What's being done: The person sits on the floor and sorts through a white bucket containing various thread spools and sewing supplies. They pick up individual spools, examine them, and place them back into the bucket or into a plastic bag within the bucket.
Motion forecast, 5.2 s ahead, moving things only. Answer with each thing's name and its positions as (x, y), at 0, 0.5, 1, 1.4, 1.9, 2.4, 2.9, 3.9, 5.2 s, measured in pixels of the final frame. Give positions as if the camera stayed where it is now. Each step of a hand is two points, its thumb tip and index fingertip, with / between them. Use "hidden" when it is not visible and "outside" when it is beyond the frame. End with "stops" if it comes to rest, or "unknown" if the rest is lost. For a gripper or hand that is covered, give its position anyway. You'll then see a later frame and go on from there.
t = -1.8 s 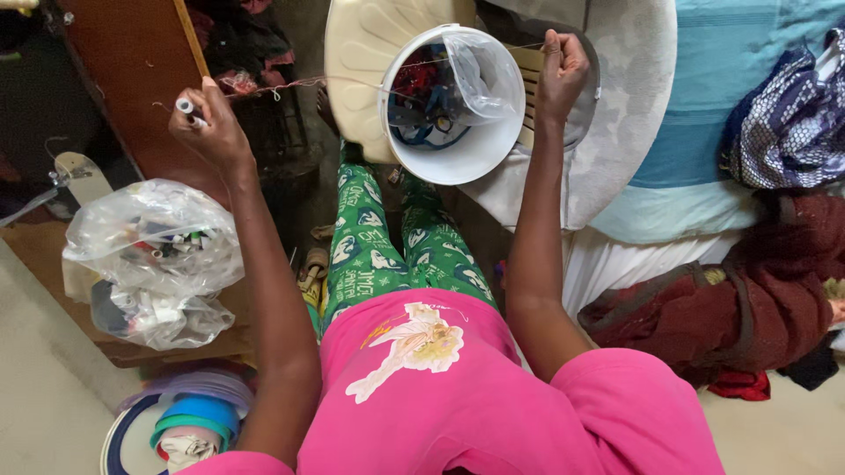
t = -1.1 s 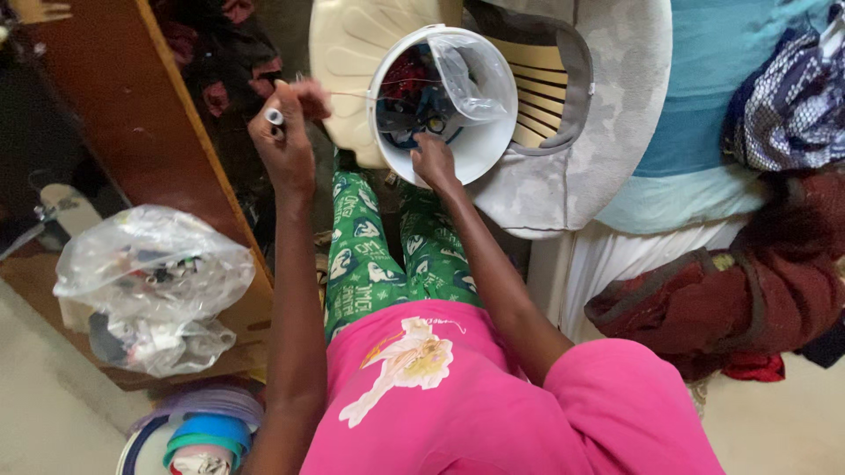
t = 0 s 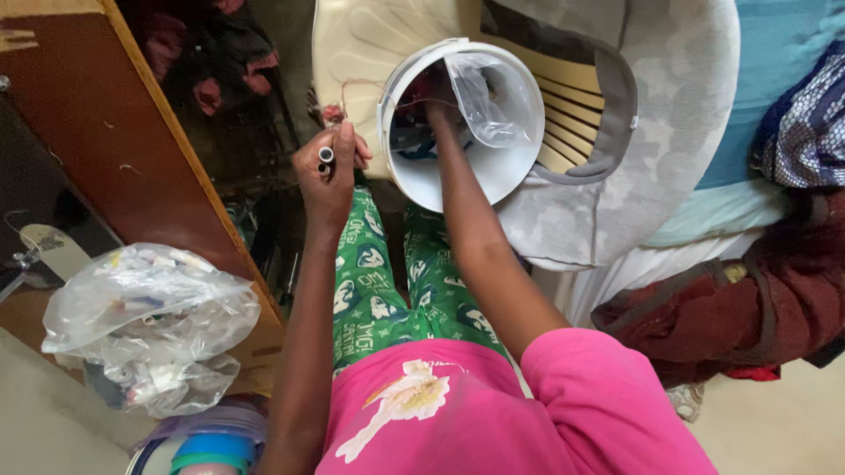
dark thread spools with white cores: (326, 160) (325, 161) (334, 165) (349, 192) (426, 249) (457, 231) (442, 235) (429, 236) (408, 277)
orange-brown thread spool: hidden hidden hidden (461, 160) (490, 264) (498, 234) (500, 236) (478, 245) (437, 266)
left hand: (347, 126)/(364, 154) (346, 127)/(362, 155) (352, 134)/(372, 164) (364, 173)/(375, 203) (451, 256)/(449, 221) (483, 237)/(473, 229) (471, 237)/(473, 235) (462, 236)/(464, 230) (443, 282)/(446, 247)
right hand: (412, 70)/(442, 62) (424, 106)/(435, 108) (428, 101)/(430, 94) (473, 134)/(461, 150) (511, 265)/(517, 243) (558, 254)/(577, 220) (491, 296)/(499, 253) (493, 298)/(510, 270) (622, 297)/(604, 258)

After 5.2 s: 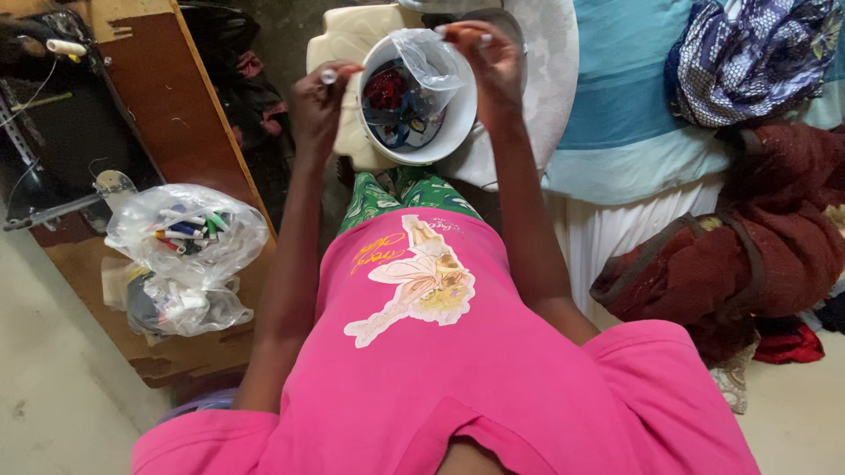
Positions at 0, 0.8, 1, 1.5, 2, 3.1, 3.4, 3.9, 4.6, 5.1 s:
dark thread spools with white cores: (327, 80) (341, 60) (360, 79) (347, 91) (334, 82) (360, 80) (352, 85) (350, 68) (360, 85) (344, 68)
orange-brown thread spool: (347, 70) (378, 46) (391, 51) (386, 106) (371, 72) (403, 86) (388, 95) (393, 74) (399, 95) (386, 71)
left hand: (349, 71)/(357, 66) (363, 53)/(371, 46) (380, 68)/(387, 66) (368, 94)/(377, 97) (349, 74)/(354, 82) (385, 79)/(381, 78) (375, 81)/(370, 85) (372, 71)/(370, 70) (384, 86)/(378, 82) (366, 68)/(366, 66)
right hand: (470, 43)/(456, 29) (415, 81)/(425, 63) (384, 67)/(378, 60) (401, 97)/(393, 105) (412, 78)/(423, 25) (407, 56)/(399, 49) (408, 77)/(399, 67) (398, 63)/(399, 65) (399, 61)/(391, 54) (393, 70)/(388, 65)

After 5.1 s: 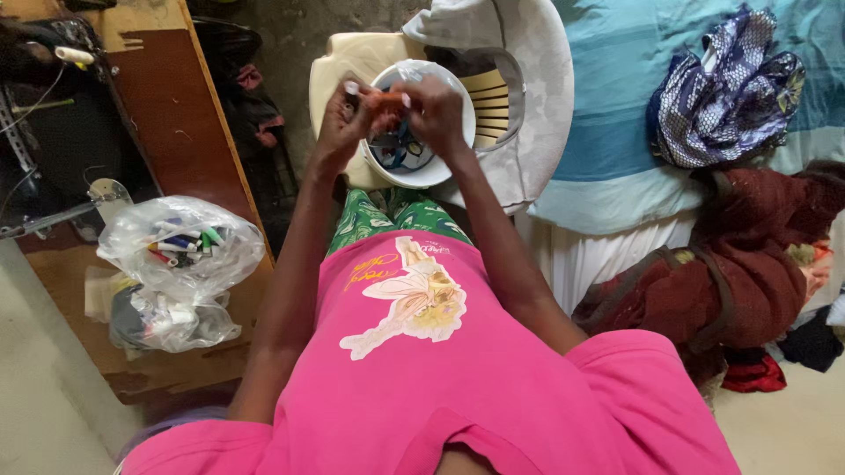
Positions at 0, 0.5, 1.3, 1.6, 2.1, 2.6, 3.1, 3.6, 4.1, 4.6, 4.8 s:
dark thread spools with white cores: (351, 95) (342, 95) (341, 96) (317, 85) (296, 71) (322, 85) (330, 84) (335, 94) (340, 104) (337, 99) (331, 101)
orange-brown thread spool: (391, 100) (383, 100) (385, 78) (403, 53) (332, 85) (343, 102) (343, 99) (345, 102) (347, 105) stops
left hand: (373, 96)/(372, 94) (363, 96)/(363, 99) (350, 84)/(372, 81) (325, 72)/(342, 43) (300, 62)/(321, 70) (325, 80)/(336, 75) (340, 77)/(349, 74) (358, 100)/(345, 119) (356, 86)/(349, 131) (374, 118)/(357, 100) (374, 130)/(351, 96)
right hand: (398, 100)/(394, 95) (387, 99)/(381, 96) (391, 91)/(385, 75) (421, 55)/(411, 55) (349, 103)/(368, 54) (341, 113)/(337, 92) (342, 114)/(344, 84) (352, 129)/(346, 118) (422, 147)/(426, 143) (381, 145)/(379, 131) (386, 142)/(384, 132)

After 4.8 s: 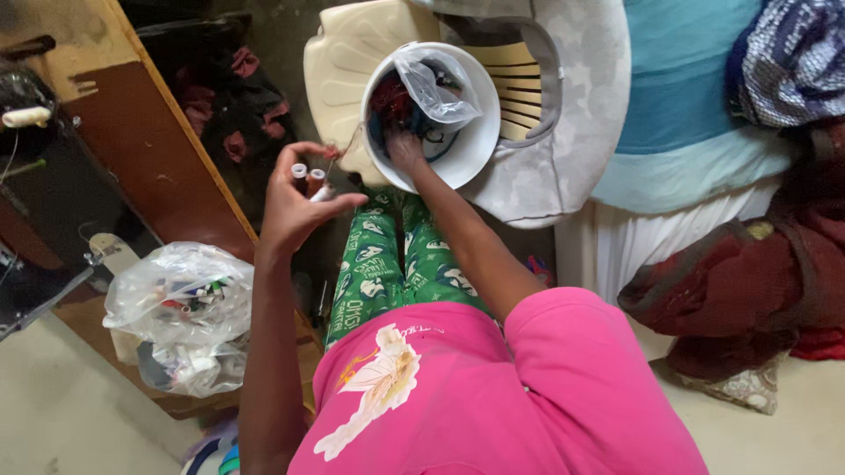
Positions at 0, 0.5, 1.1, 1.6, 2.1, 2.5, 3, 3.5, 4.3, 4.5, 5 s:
dark thread spools with white cores: (300, 175) (312, 189) (382, 200) (334, 196) (356, 208) (272, 175) (219, 148) (231, 170) (142, 201) (219, 200) (316, 190)
orange-brown thread spool: (316, 181) (327, 189) (338, 193) (349, 197) (313, 187) (278, 178) (223, 164) hidden hidden hidden (327, 191)
large black scissors: hidden (403, 163) (401, 228) (362, 180) (383, 179) (425, 207) (391, 265) (316, 242) (393, 175) (430, 183) (423, 165)
small tangle of red thread: hidden hidden hidden hidden hidden (319, 98) (291, 74) (297, 72) (309, 69) stops
left hand: (358, 201)/(324, 159) (359, 193)/(346, 185) (399, 199)/(400, 184) (370, 181)/(364, 200) (388, 195)/(376, 208) (313, 183)/(284, 155) (254, 144)/(233, 139) (269, 157)/(228, 164) (178, 185)/(194, 189) (255, 186)/(253, 199) (350, 177)/(337, 195)
right hand: (388, 142)/(384, 130) (403, 168)/(406, 163) (379, 158)/(397, 151) (410, 235)/(421, 212) (398, 202)/(407, 191) (470, 261)/(400, 258) (473, 293)/(402, 327) (396, 255)/(338, 318) (416, 217)/(410, 245) (435, 217)/(455, 241) (435, 178)/(440, 173)

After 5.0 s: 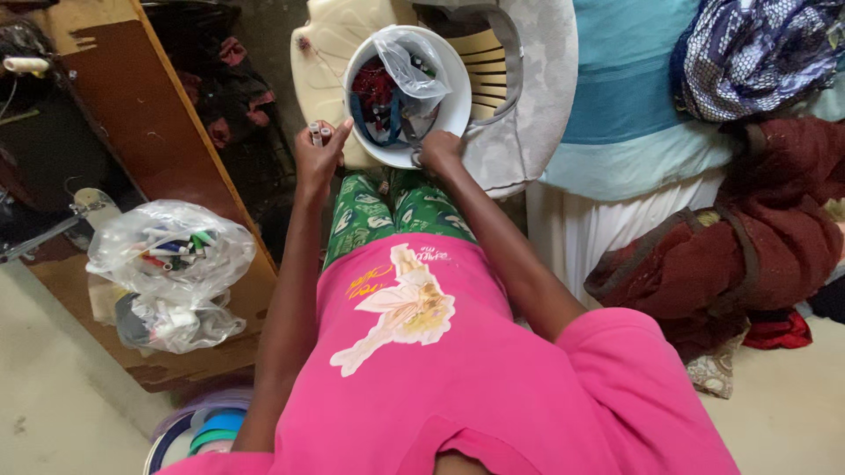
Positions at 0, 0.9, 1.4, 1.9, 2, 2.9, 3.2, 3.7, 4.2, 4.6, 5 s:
dark thread spools with white cores: (316, 133) (362, 135) (383, 118) (398, 100) (384, 103) (363, 129) (362, 134) (346, 126) (407, 86) (457, 80) (456, 74)
orange-brown thread spool: (326, 136) hidden hidden hidden hidden (369, 130) (368, 136) (352, 126) hidden hidden hidden
large black scissors: (415, 140) (388, 146) (396, 138) (437, 113) (438, 116) (429, 124) (429, 116) stops
left hand: (348, 123)/(335, 142) (386, 130)/(373, 145) (404, 125)/(409, 116) (421, 108)/(417, 85) (412, 108)/(404, 84) (393, 128)/(385, 110) (391, 131)/(385, 116) (371, 115)/(370, 134) (417, 83)/(399, 71) (424, 79)/(417, 65) (303, 33)/(306, 37)
right hand: (426, 153)/(431, 149) (404, 179)/(420, 184) (420, 147)/(460, 103) (451, 114)/(452, 111) (456, 117)/(456, 118) (451, 128)/(450, 132) (445, 123)/(446, 120) (431, 131)/(435, 113) (412, 110)/(412, 76) (449, 91)/(451, 75) (448, 87)/(451, 70)

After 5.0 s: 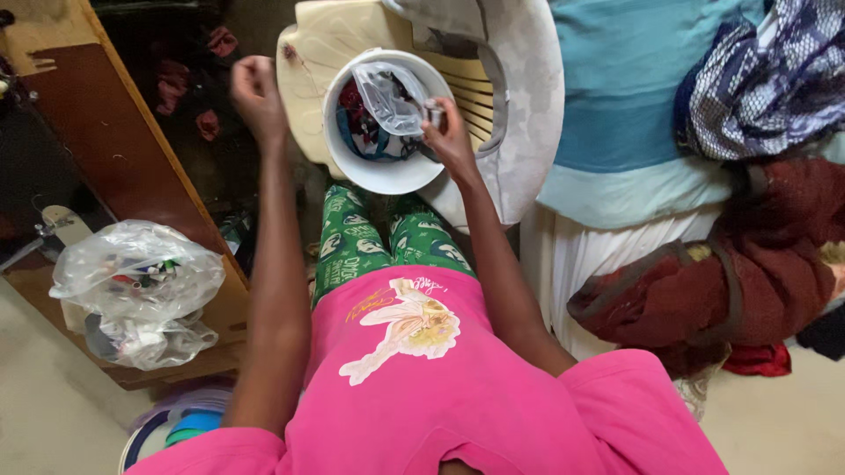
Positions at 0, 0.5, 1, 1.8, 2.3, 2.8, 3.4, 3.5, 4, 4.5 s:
small clear plastic bag of spools: (392, 98) (384, 86) (387, 106) (370, 111) (338, 101) stops
left hand: (269, 60)/(273, 63) (386, 97)/(357, 89) (373, 121)/(370, 108) (380, 129)/(368, 109) (331, 94)/(329, 107) (279, 55)/(295, 52) (312, 81)/(309, 103) (312, 77)/(304, 106) (317, 66)/(325, 84) (211, 32)/(210, 79)
right hand: (423, 125)/(428, 107) (408, 105)/(403, 83) (399, 109)/(404, 87) (393, 119)/(388, 110) (377, 118)/(378, 104) (398, 93)/(406, 109) (386, 51)/(378, 55) (396, 42)/(382, 40) (377, 81)/(388, 100) (390, 105)/(410, 76)

